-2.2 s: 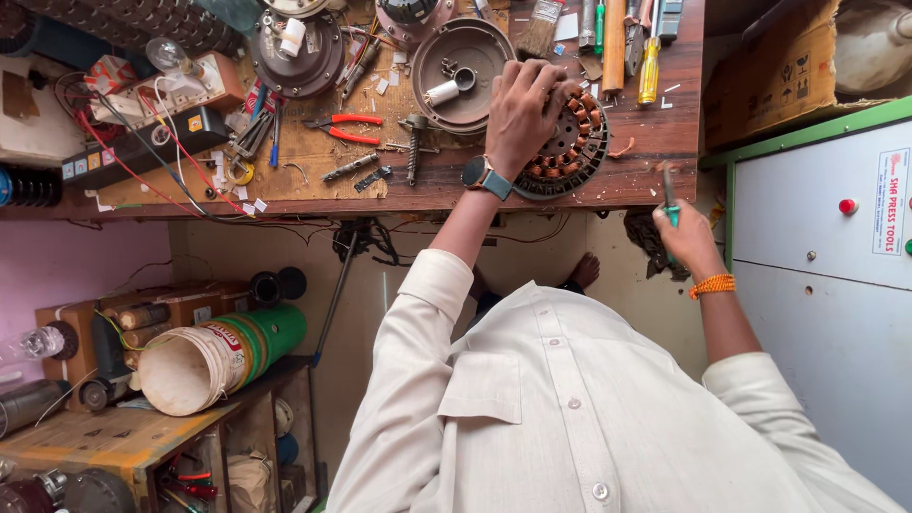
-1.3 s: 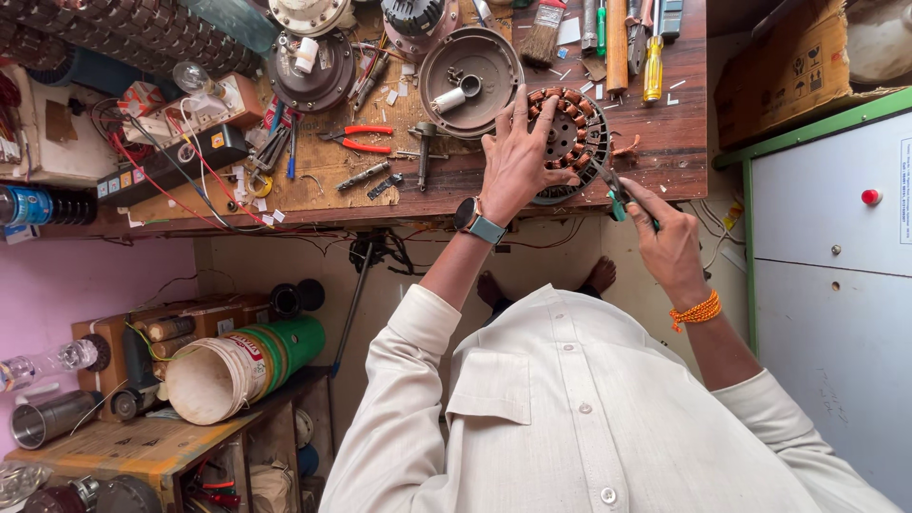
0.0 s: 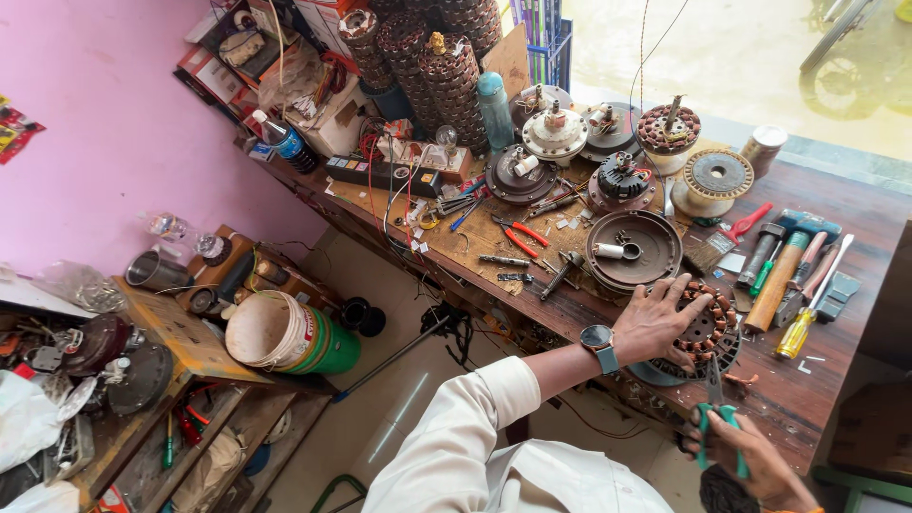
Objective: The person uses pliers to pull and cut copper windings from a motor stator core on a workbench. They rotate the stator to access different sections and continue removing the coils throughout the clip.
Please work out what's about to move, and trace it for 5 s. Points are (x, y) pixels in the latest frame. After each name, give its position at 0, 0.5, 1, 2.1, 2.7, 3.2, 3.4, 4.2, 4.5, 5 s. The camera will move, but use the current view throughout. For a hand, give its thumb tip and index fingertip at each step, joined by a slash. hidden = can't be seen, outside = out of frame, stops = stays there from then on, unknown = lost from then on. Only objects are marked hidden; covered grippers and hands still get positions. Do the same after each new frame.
teal-handled pliers: (715, 403) (711, 396) (696, 406) (696, 419) (695, 420) (758, 444) (735, 474) (731, 411) (731, 410) (729, 429)
motor stator with copper windings: (694, 328) (694, 330) (693, 332) (681, 347) (682, 346) (682, 349) (679, 350) (675, 341) (673, 341) (680, 345)
copper wire coil: hidden hidden hidden hidden (711, 381) (770, 404) hidden hidden hidden hidden
left hand: (685, 364)/(710, 294) (681, 372)/(708, 296) (672, 374)/(708, 299) (651, 384)/(701, 316) (656, 388)/(702, 316) (661, 391)/(706, 315) (635, 382)/(727, 340) (655, 381)/(698, 300) (654, 379)/(696, 302) (652, 385)/(700, 314)
right hand: (706, 415)/(692, 417) (716, 426)/(727, 382) (685, 418)/(670, 409) (696, 431)/(671, 419) (693, 436)/(681, 431) (734, 451)/(738, 449) (721, 479)/(723, 484) (744, 407)/(740, 405) (748, 407)/(736, 418) (729, 447)/(746, 423)

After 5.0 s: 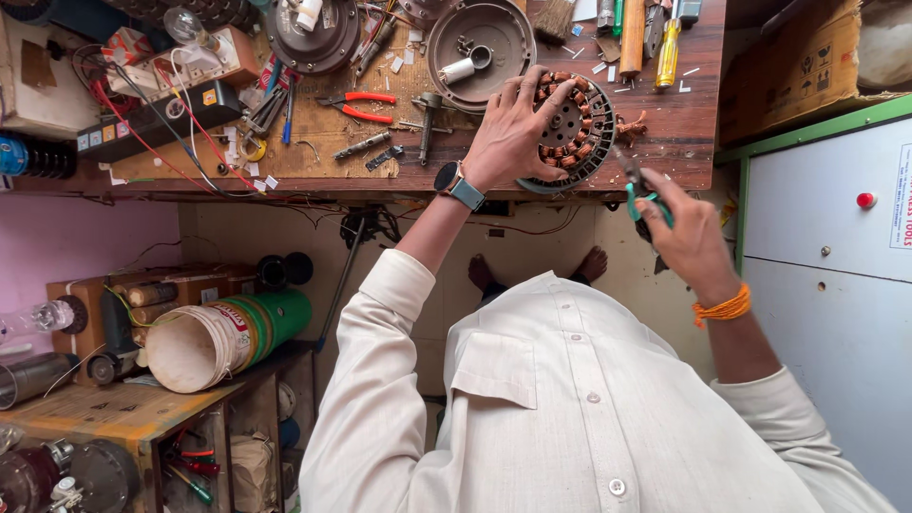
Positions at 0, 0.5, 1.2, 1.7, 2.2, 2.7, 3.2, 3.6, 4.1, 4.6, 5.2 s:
teal-handled pliers: (637, 182) (615, 187) (614, 181) (615, 187) (612, 194) (637, 166) (652, 152) (618, 180) (602, 195) (610, 174) (605, 180)
copper wire coil: hidden hidden hidden (607, 147) (602, 169) (626, 135) hidden hidden hidden hidden hidden
right hand: (642, 200)/(649, 168) (621, 204)/(621, 177) (601, 204)/(619, 157) (617, 219)/(600, 218) (607, 210)/(611, 193) (636, 170)/(656, 159) (658, 159)/(662, 148) (626, 195)/(630, 170) (622, 204)/(619, 183) (626, 192)/(624, 175) (612, 197)/(621, 186)

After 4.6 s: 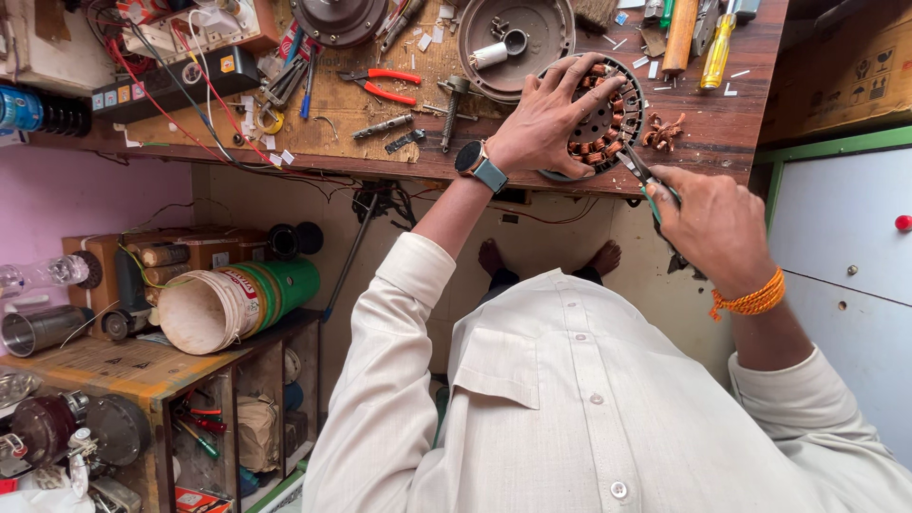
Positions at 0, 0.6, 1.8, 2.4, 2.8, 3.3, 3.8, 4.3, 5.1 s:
teal-handled pliers: (643, 175) (636, 180) (616, 155) (615, 148) (617, 174) (655, 198) (685, 166) (637, 167) (618, 163)
motor stator with copper windings: (593, 113) (590, 109) (584, 96) (583, 94) (583, 108) (577, 105) (570, 105) (576, 104) (580, 102)
left hand: (584, 174)/(622, 78) (580, 174)/(617, 77) (573, 146)/(611, 59) (578, 150)/(607, 52) (575, 162)/(605, 73) (587, 157)/(595, 62) (565, 169)/(603, 64) (569, 164)/(607, 62) (572, 159)/(612, 61)
right hand: (657, 196)/(657, 178) (642, 199)/(652, 188) (606, 162)/(600, 171) (615, 180)/(623, 141) (618, 206)/(595, 194) (635, 214)/(638, 219) (681, 172)/(695, 155) (645, 178)/(647, 153) (605, 185)/(616, 152)

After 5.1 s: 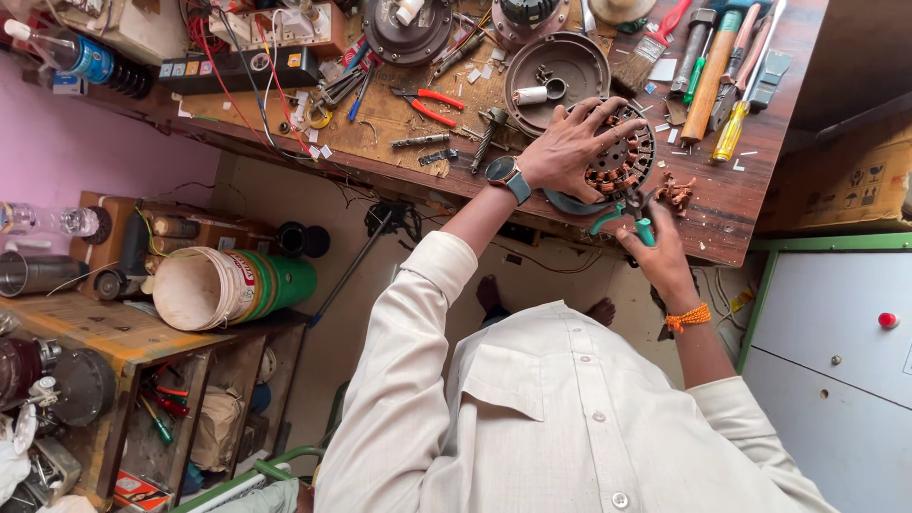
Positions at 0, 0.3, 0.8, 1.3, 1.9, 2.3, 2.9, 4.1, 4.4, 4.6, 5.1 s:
teal-handled pliers: (633, 211) (625, 219) (614, 211) (672, 226) (664, 215) (671, 225) (652, 219) (643, 214) (630, 221) (631, 216) (685, 225)
copper wire coil: hidden (631, 178) (602, 175) (672, 190) hidden hidden hidden hidden hidden hidden hidden
left hand: (591, 201)/(641, 120) (591, 205)/(641, 118) (588, 205)/(636, 117) (623, 186)/(611, 91) (581, 174)/(601, 104) (578, 203)/(611, 118) (592, 211)/(616, 123) (595, 204)/(628, 122) (593, 206)/(628, 124) (594, 201)/(627, 119) (613, 205)/(617, 112)
right hand: (618, 228)/(633, 201) (629, 235)/(608, 225) (627, 229)/(630, 207) (657, 233)/(675, 237) (682, 226)/(669, 219) (685, 230)/(675, 235) (658, 229)/(663, 209) (633, 237)/(611, 233) (624, 231)/(633, 217) (628, 222)/(635, 214) (683, 227)/(701, 215)

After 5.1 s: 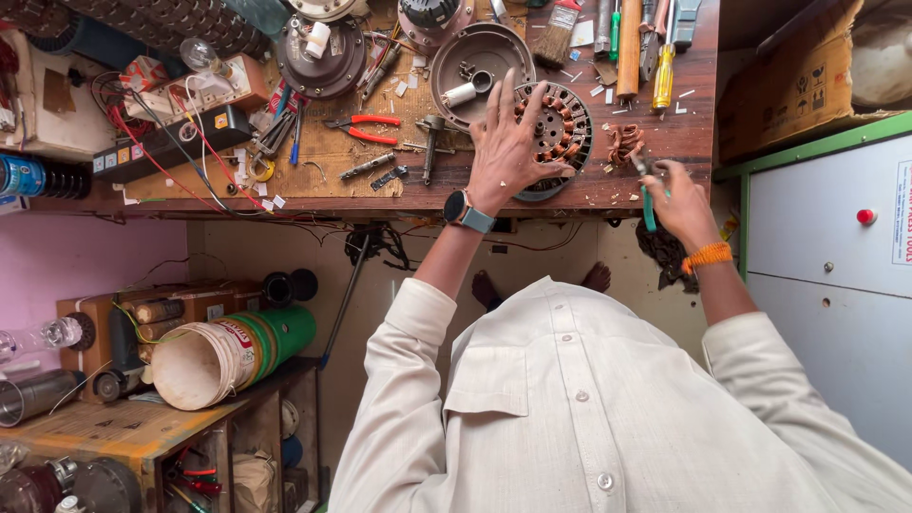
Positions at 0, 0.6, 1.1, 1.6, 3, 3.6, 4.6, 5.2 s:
teal-handled pliers: (646, 175) (598, 180) (593, 177) (593, 181) (607, 191) (593, 185) (597, 179) (644, 171)
left hand: (569, 177)/(546, 86) (563, 184)/(561, 95) (556, 186)/(565, 94) (559, 181)/(568, 94) (572, 181)/(566, 101) (562, 179)/(562, 94) (569, 173)/(562, 85) (558, 173)/(552, 91)
right hand: (644, 179)/(658, 162) (612, 194)/(610, 169) (592, 194)/(603, 170) (584, 215)/(573, 213) (614, 201)/(614, 173) (597, 200)/(602, 174) (586, 194)/(590, 184) (644, 175)/(656, 157)

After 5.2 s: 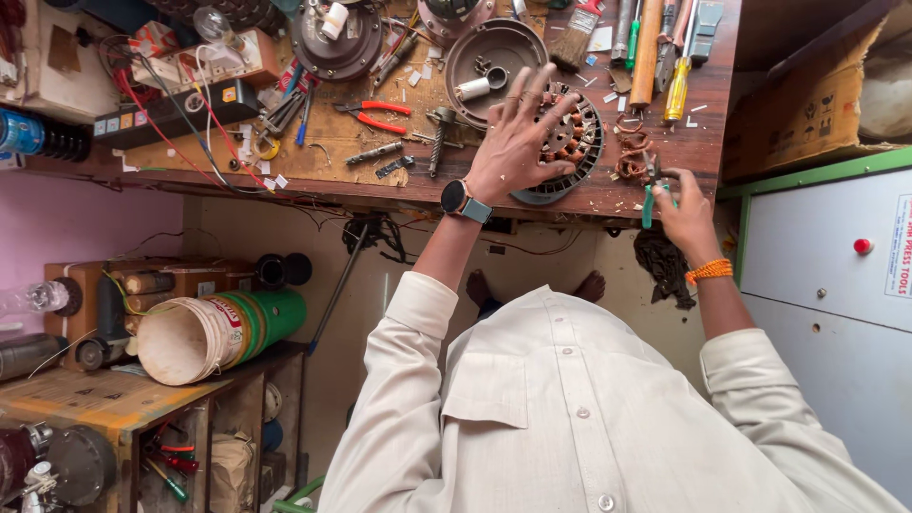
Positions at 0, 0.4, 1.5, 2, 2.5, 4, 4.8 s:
teal-handled pliers: (653, 181) (610, 194) (610, 184) (611, 192) (612, 194) (626, 185) (643, 182)
left hand: (568, 175)/(570, 91) (561, 187)/(577, 102) (576, 180)/(581, 99) (579, 180)/(584, 99) (583, 185)/(593, 101) (582, 182)/(582, 92) (571, 194)/(578, 95)
right hand: (652, 185)/(666, 168) (620, 208)/(624, 179) (620, 204)/(622, 176) (606, 208)/(608, 212) (602, 210)/(604, 211) (602, 201)/(608, 203) (658, 186)/(655, 176)

